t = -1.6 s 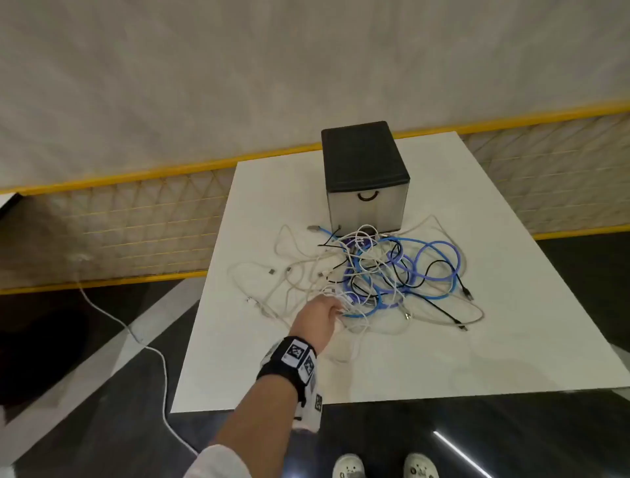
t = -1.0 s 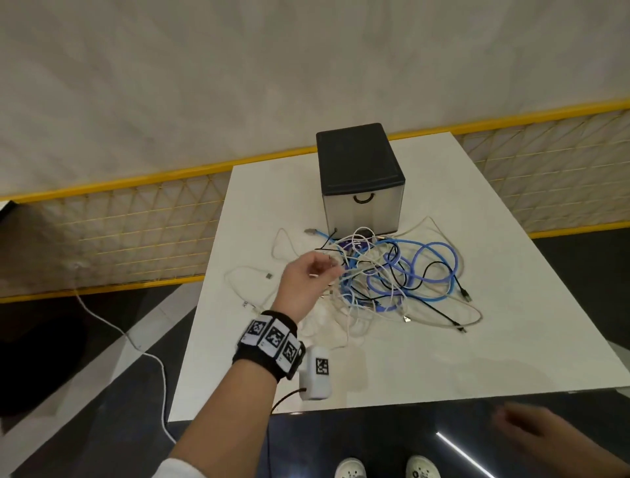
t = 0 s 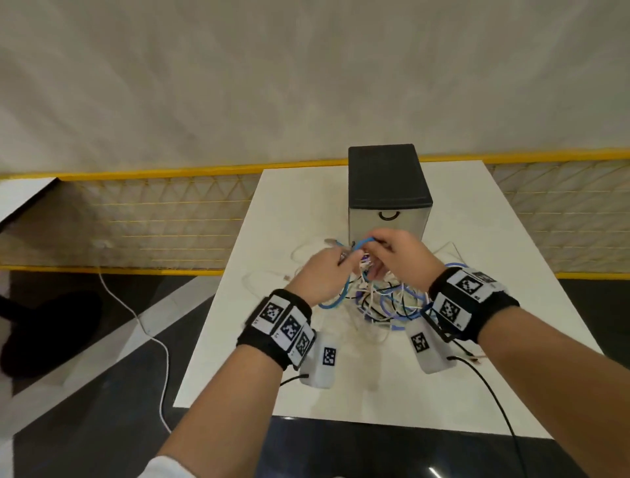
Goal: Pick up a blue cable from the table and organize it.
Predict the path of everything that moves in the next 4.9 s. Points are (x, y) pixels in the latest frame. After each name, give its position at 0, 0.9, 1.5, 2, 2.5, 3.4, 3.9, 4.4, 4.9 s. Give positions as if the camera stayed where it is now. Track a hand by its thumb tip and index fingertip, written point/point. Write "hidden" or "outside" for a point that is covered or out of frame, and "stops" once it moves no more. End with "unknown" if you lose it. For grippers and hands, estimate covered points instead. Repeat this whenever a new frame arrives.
blue cable: (346, 286) (379, 235) (372, 269) (377, 203) (375, 203) (328, 317) (333, 400) (288, 342) (297, 401)
tangled pile of cables: (384, 296) (382, 297) (386, 298) (386, 295) (382, 295) (395, 288) stops
left hand: (363, 248)/(358, 269) (376, 228)/(369, 237) (389, 236)/(379, 239) (355, 175)/(356, 183) (370, 196)/(366, 207) (317, 201)/(318, 177) (335, 195)/(362, 196) (285, 196)/(312, 201) (257, 196)/(285, 202)
right hand: (366, 242)/(360, 252) (390, 257)/(386, 265) (389, 238)/(384, 237) (395, 253)/(393, 255) (382, 234)/(382, 237) (379, 325)/(374, 329) (305, 342)/(294, 311) (299, 393)/(288, 378) (302, 335)/(291, 303)

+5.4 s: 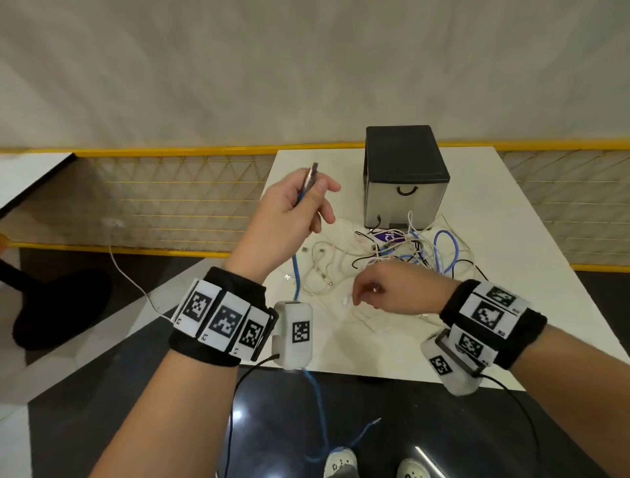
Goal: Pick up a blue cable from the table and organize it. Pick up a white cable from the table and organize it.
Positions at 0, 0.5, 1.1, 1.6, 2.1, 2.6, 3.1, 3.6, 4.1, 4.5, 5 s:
blue cable: (307, 375) (301, 293) (284, 289) (304, 278) (312, 320) (325, 328) (312, 318) (321, 313) (340, 296) (313, 304) (338, 299)
off-white cable: hidden hidden (309, 287) (338, 245) (366, 227) (347, 233) (364, 172) (377, 183) (382, 158) (379, 154) (384, 166)
tangled pile of cables: (413, 251) (413, 251) (413, 251) (384, 260) (413, 254) (391, 261) (394, 269) (408, 267) (402, 268) (410, 264) (413, 261)
left hand: (322, 181)/(337, 189) (312, 221)/(322, 227) (287, 211)/(296, 210) (341, 196)/(348, 210) (370, 172)/(374, 193) (363, 176)/(360, 168) (330, 144)/(334, 119) (368, 137)/(361, 156) (374, 103)/(376, 129) (344, 133)/(338, 88) (377, 125)/(368, 137)
right hand: (364, 295)/(354, 305) (323, 269)/(317, 274) (325, 271)/(319, 266) (345, 201)/(357, 180) (358, 229)/(351, 215) (360, 177)/(355, 191) (374, 202)/(371, 216) (392, 209)/(388, 214) (374, 207)/(368, 199) (394, 208)/(391, 221) (403, 207)/(402, 214)

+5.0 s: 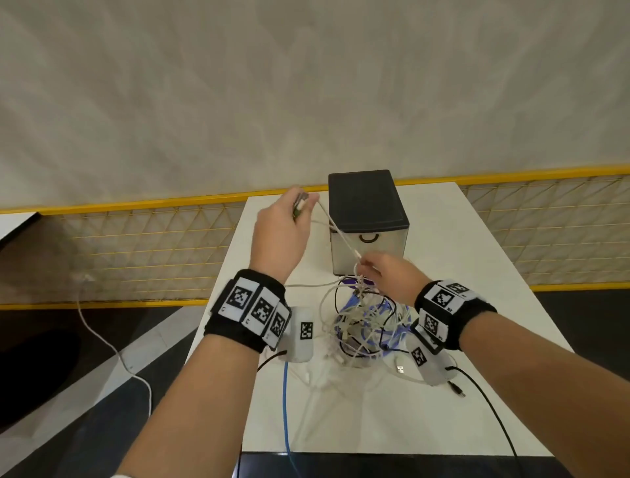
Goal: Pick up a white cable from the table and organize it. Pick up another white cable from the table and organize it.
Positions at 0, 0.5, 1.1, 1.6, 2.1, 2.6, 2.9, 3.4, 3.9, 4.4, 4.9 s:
blue cable: (285, 384) (292, 387) (286, 391) (291, 401) (284, 452) (256, 463) (261, 470) (258, 477) (280, 475) (247, 381) (223, 378)
off-white cable: (333, 227) (339, 215) (340, 177) (314, 311) (334, 370) (293, 291) (316, 329) (354, 415) (301, 413) (266, 394) (239, 389)
white cable: hidden hidden hidden hidden hidden hidden hidden hidden hidden (304, 366) (278, 355)
left hand: (316, 193)/(309, 205) (340, 218)/(334, 228) (314, 206)/(303, 194) (309, 206)/(312, 213) (323, 221)/(331, 235) (277, 234)/(276, 230) (316, 270)/(307, 285) (319, 281)/(314, 304) (310, 243)/(311, 257) (242, 262)/(257, 264) (210, 277)/(223, 280)
right hand: (360, 263)/(361, 269) (349, 213)/(340, 214) (367, 176)/(355, 180) (338, 354)/(344, 362) (306, 347)/(297, 323) (308, 240)/(300, 255) (307, 264)/(309, 262) (319, 383)/(308, 385) (283, 347)/(275, 350) (298, 335)/(279, 336) (275, 333)/(279, 331)

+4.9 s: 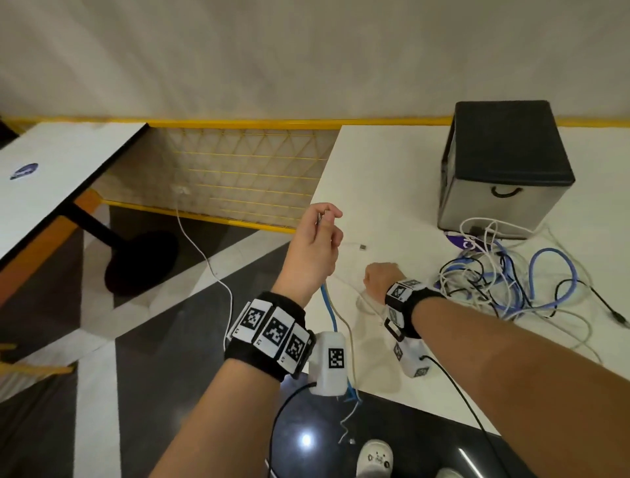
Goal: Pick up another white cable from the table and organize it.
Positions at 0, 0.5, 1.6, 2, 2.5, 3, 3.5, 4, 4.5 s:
blue cable: (333, 320) (328, 313) (374, 358) (373, 353) (398, 354) (407, 365) (396, 375) (404, 405) (407, 439)
off-white cable: (348, 335) (345, 328) (382, 365) (387, 361) (407, 365) (416, 368) (407, 378) (413, 411) (433, 388)
white cable: (366, 301) (371, 267) (482, 175) (482, 197) (484, 184) (540, 161) (530, 141) (571, 203) (486, 446)
tangled pile of cables: (502, 278) (502, 278) (506, 297) (502, 303) (507, 298) (519, 296) (508, 298) stops
left hand: (327, 212)/(341, 218) (332, 203)/(335, 201) (488, 181)/(477, 198) (417, 122)/(411, 99) (431, 111)/(423, 147) (510, 141)/(484, 170) (438, 133)/(429, 168) (496, 178)/(478, 212) (504, 220)/(507, 237)
right hand: (367, 279)/(370, 277) (370, 244)/(362, 236) (481, 173)/(475, 194) (497, 218)/(489, 239) (522, 226)/(518, 246) (543, 188)/(529, 203) (617, 183)/(576, 162) (549, 249)/(555, 208) (484, 417)/(515, 430)

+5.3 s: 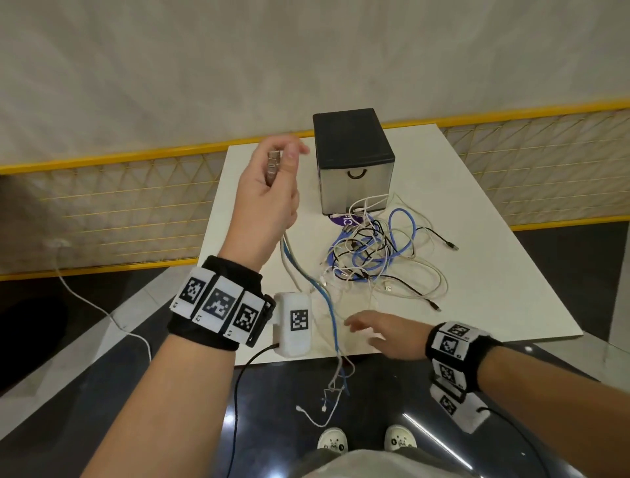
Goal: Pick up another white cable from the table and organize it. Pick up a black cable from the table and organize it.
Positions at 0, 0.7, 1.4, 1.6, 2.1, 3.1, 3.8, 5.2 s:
blue cable: (328, 301) (343, 345) (340, 332) (337, 327) (336, 326) (332, 325) (326, 321) (327, 318)
off-white cable: (315, 320) (331, 266) (325, 261) (323, 257) (343, 328) (341, 327) (333, 321) (309, 302)
white cable: (330, 320) (335, 271) (331, 261) (329, 257) (340, 332) (338, 336) (331, 329) (333, 318)
black cable: (394, 279) (394, 279) (396, 256) (388, 251) (380, 219) (376, 206) (376, 168) (336, 312)
left hand: (291, 147)/(305, 157) (345, 152)/(348, 186) (342, 158)/(344, 187) (343, 159)/(342, 189) (391, 178)/(390, 200) (368, 185)/(367, 206) (360, 168)/(352, 178) (317, 181)/(319, 205)
right hand: (371, 339)/(349, 328) (418, 279)/(414, 276) (404, 266)/(404, 263) (392, 252)/(396, 256) (378, 230)/(373, 231) (374, 190)/(372, 206) (381, 178)/(371, 187) (378, 329)/(351, 323)

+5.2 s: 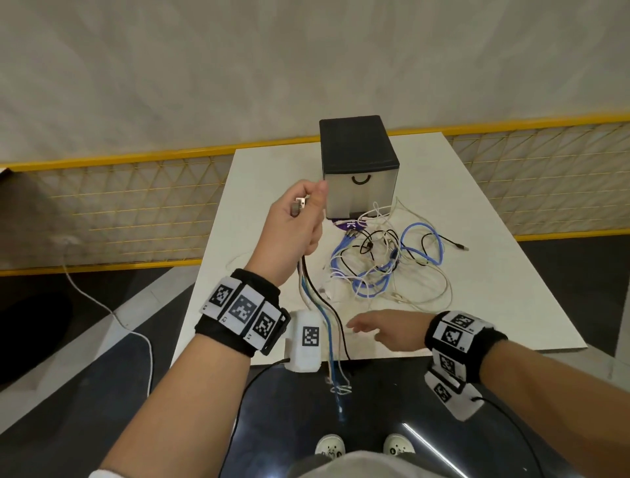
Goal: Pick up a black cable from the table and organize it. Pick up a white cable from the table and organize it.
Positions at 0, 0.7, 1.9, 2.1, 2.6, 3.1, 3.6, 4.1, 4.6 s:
blue cable: (327, 320) (283, 307) (302, 342) (302, 329) (301, 330) (292, 329) (300, 326) (302, 329) (310, 365)
off-white cable: (309, 304) (274, 308) (298, 353) (308, 337) (309, 336) (304, 332) (308, 329) (309, 332) (307, 372)
white cable: (333, 320) (281, 307) (308, 355) (308, 347) (306, 344) (302, 340) (306, 336) (308, 340) (319, 373)
black cable: (335, 313) (300, 318) (305, 283) (309, 273) (312, 312) (306, 324) (314, 323) (317, 323) (319, 357)
thin white cable: (340, 291) (322, 298) (313, 213) (316, 215) (334, 213) (332, 183) (338, 184) (350, 196) (358, 295)
tangled pile of cables: (379, 258) (379, 258) (379, 258) (379, 258) (362, 253) (364, 251) (364, 248) (363, 249) (393, 248)
left hand: (321, 185)/(322, 208) (278, 206)/(288, 230) (305, 184)/(310, 199) (289, 172)/(294, 189) (334, 186)/(331, 189) (291, 175)/(291, 186) (318, 164)/(311, 183) (340, 175)/(329, 189) (377, 265)/(361, 269)
right hand: (378, 334)/(351, 328) (327, 282)/(320, 276) (318, 220)/(315, 219) (329, 226)/(326, 240) (342, 219)/(355, 230) (375, 209)/(384, 225) (362, 197)/(362, 209) (366, 208)/(364, 223) (352, 312)/(356, 331)

